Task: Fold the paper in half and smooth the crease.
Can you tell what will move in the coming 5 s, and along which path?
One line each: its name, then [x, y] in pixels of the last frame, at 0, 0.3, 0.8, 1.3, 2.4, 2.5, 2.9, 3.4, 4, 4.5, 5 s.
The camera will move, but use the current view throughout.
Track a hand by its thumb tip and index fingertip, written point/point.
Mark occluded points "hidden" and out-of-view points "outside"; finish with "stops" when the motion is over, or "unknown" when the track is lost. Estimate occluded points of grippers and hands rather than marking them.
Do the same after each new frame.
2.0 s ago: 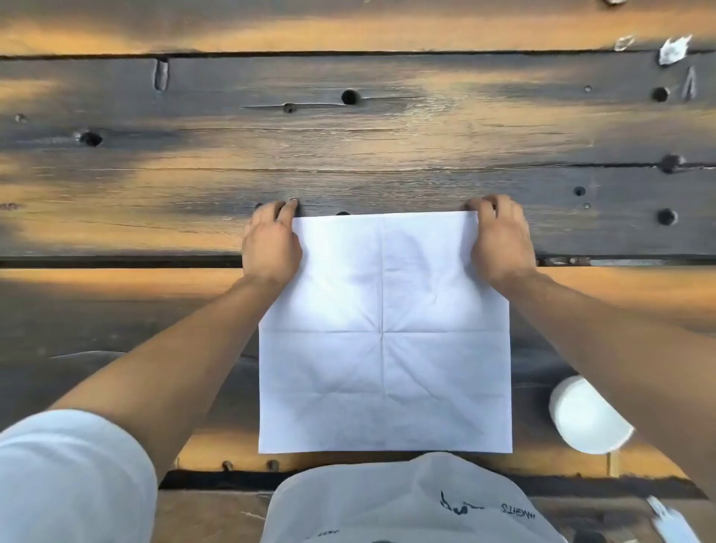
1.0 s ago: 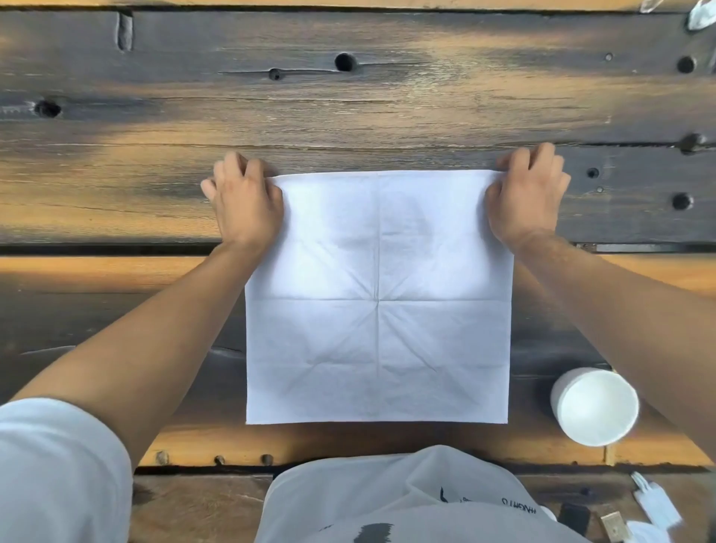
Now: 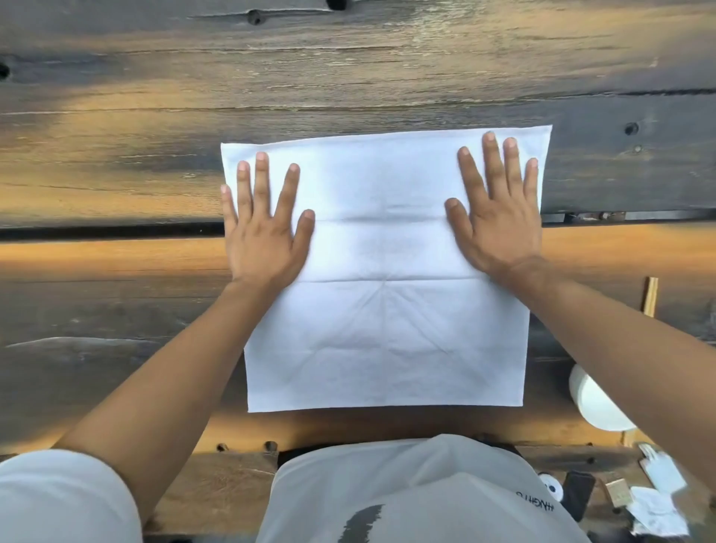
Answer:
left hand: [305, 212]/[288, 168] [351, 234]/[330, 187] [297, 258]/[276, 217] [352, 289]/[342, 248] [352, 322]/[332, 282] [378, 332]/[366, 290] [309, 330]/[293, 292] [325, 282]/[311, 241] [290, 236]/[262, 205] [247, 169]/[255, 131] [230, 167]/[227, 159]
right hand: [455, 200]/[470, 151] [412, 220]/[421, 172] [462, 233]/[477, 189] [417, 282]/[422, 242] [423, 321]/[435, 279] [403, 335]/[408, 294] [447, 331]/[454, 290] [431, 271]/[435, 229] [483, 218]/[478, 193] [538, 162]/[523, 117] [551, 174]/[541, 166]

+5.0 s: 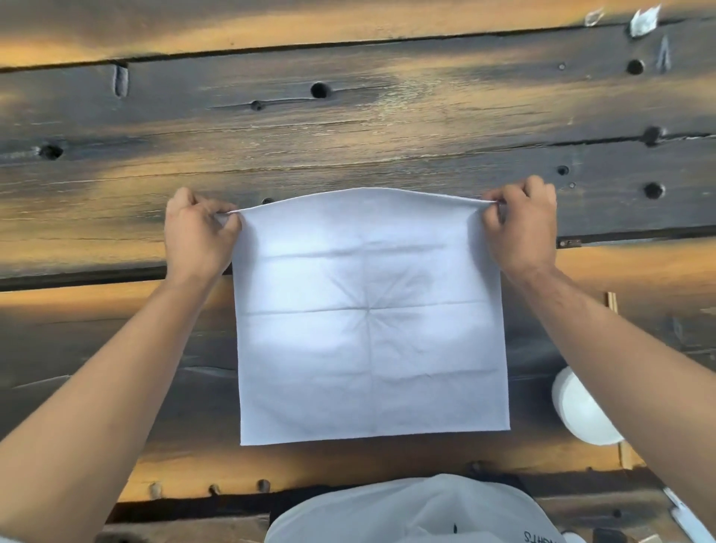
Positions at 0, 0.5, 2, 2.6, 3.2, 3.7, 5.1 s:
white paper napkin: [368, 310] [371, 359] [372, 381] [371, 375] [367, 378] [366, 382] [383, 375]
left hand: [233, 213]/[231, 207] [216, 308]/[222, 299] [243, 446]/[231, 431] [247, 446]/[239, 434] [242, 450]/[237, 440] [241, 444]/[231, 429] [286, 375]/[263, 334]
right hand: [499, 206]/[492, 200] [525, 289]/[517, 282] [521, 432]/[518, 416] [505, 425]/[509, 411] [501, 427]/[508, 415] [498, 427]/[515, 406] [314, 364]/[322, 320]

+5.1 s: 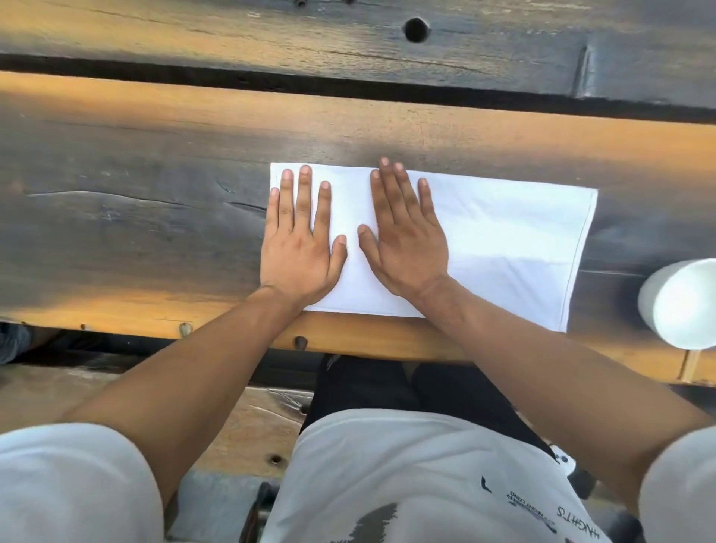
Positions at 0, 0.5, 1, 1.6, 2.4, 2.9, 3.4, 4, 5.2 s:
white paper napkin: [452, 246] [427, 247] [384, 243] [426, 245] [428, 248] [443, 249] [432, 249] [431, 243] [445, 244]
left hand: [339, 232]/[318, 180] [337, 233]/[318, 180] [475, 251]/[469, 196] [365, 222]/[355, 177] [517, 234]/[522, 194] [425, 223]/[421, 177] [404, 217]/[367, 170] [533, 232]/[534, 185] [433, 223]/[425, 174]
right hand: [374, 223]/[390, 174] [513, 229]/[549, 178] [515, 215]/[546, 169] [519, 216]/[546, 170] [542, 217]/[568, 175] [533, 230]/[573, 183] [537, 231]/[572, 185] [561, 235]/[599, 194] [551, 233]/[575, 194]

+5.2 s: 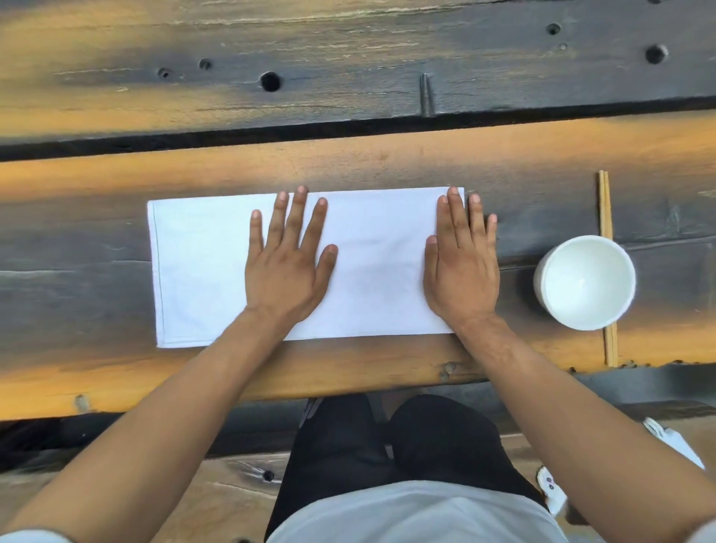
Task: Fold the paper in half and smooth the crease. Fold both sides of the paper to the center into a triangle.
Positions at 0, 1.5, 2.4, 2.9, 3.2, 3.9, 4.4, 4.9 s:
white paper napkin: [341, 265] [365, 252] [316, 259] [309, 250] [306, 256] [331, 261] stops
left hand: [323, 247]/[308, 202] [206, 251]/[177, 212] [172, 217]/[170, 213] [157, 206]/[148, 195] [176, 235]/[165, 218] [293, 318]/[297, 310] stops
right hand: [440, 238]/[452, 198] [274, 254]/[277, 201] [329, 201]/[314, 184] [328, 197]/[314, 173] [334, 216]/[320, 198] [348, 208]/[328, 203] [321, 206]/[297, 178] [308, 204]/[298, 183]

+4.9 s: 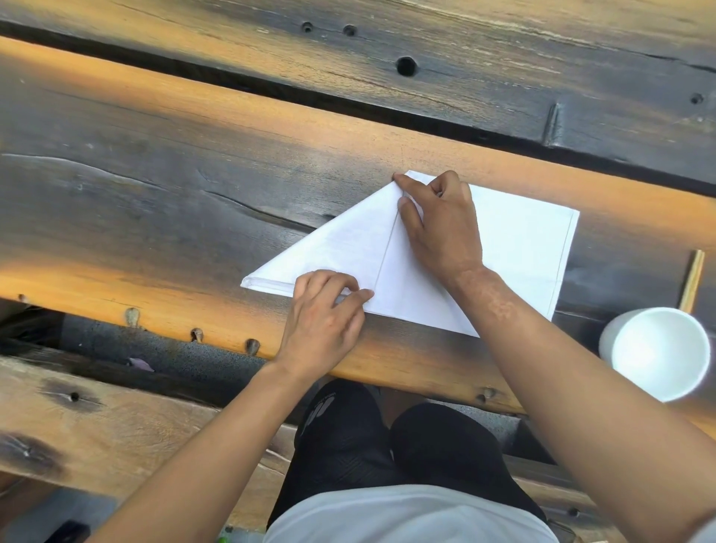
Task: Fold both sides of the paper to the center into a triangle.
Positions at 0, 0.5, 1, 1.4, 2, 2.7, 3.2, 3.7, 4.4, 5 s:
white paper napkin: [405, 260] [389, 262] [426, 245] [431, 246] [394, 281] [445, 259] [470, 249] [462, 243] [404, 265] [465, 249]
left hand: [354, 300]/[364, 289] [317, 276]/[294, 242] [329, 286]/[286, 248] [332, 292]/[285, 248] [332, 292]/[284, 248] [356, 279]/[330, 231] [339, 292]/[301, 243] [313, 293]/[265, 256] [319, 298]/[276, 262] [457, 255]/[460, 200]
right hand: [406, 195]/[401, 172] [391, 207]/[386, 181] [332, 253]/[326, 211] [332, 260]/[329, 211] [383, 234]/[380, 192] [354, 252]/[360, 206] [361, 255]/[356, 203] [351, 255]/[344, 205] [400, 223]/[403, 182] [559, 225]/[565, 185]

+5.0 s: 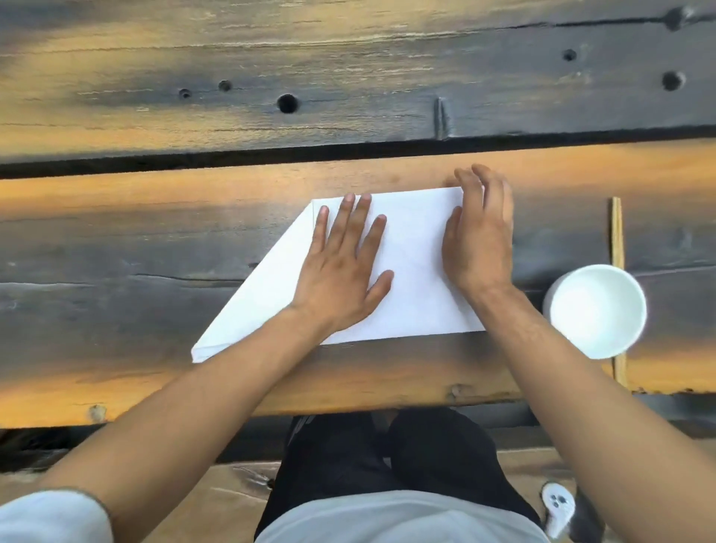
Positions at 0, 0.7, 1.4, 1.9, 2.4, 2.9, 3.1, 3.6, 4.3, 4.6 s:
white paper napkin: [392, 260] [396, 257] [359, 267] [362, 278] [355, 281] [356, 281] [359, 285] [374, 269] stops
left hand: [384, 268]/[372, 215] [396, 262]/[382, 206] [347, 227]/[363, 200] [376, 229]/[380, 220] [366, 226]/[372, 215] [372, 228]/[374, 215] [381, 251]/[374, 221] [381, 277]/[379, 217] [385, 278]/[389, 214] [385, 275]/[386, 215]
right hand: [470, 213]/[464, 174] [468, 210]/[467, 204] [409, 288]/[399, 272] [402, 295]/[394, 280] [393, 301]/[383, 285] [394, 301]/[383, 287] [395, 306]/[385, 286] [419, 282]/[413, 257] [433, 310]/[466, 271] [444, 319]/[478, 281]

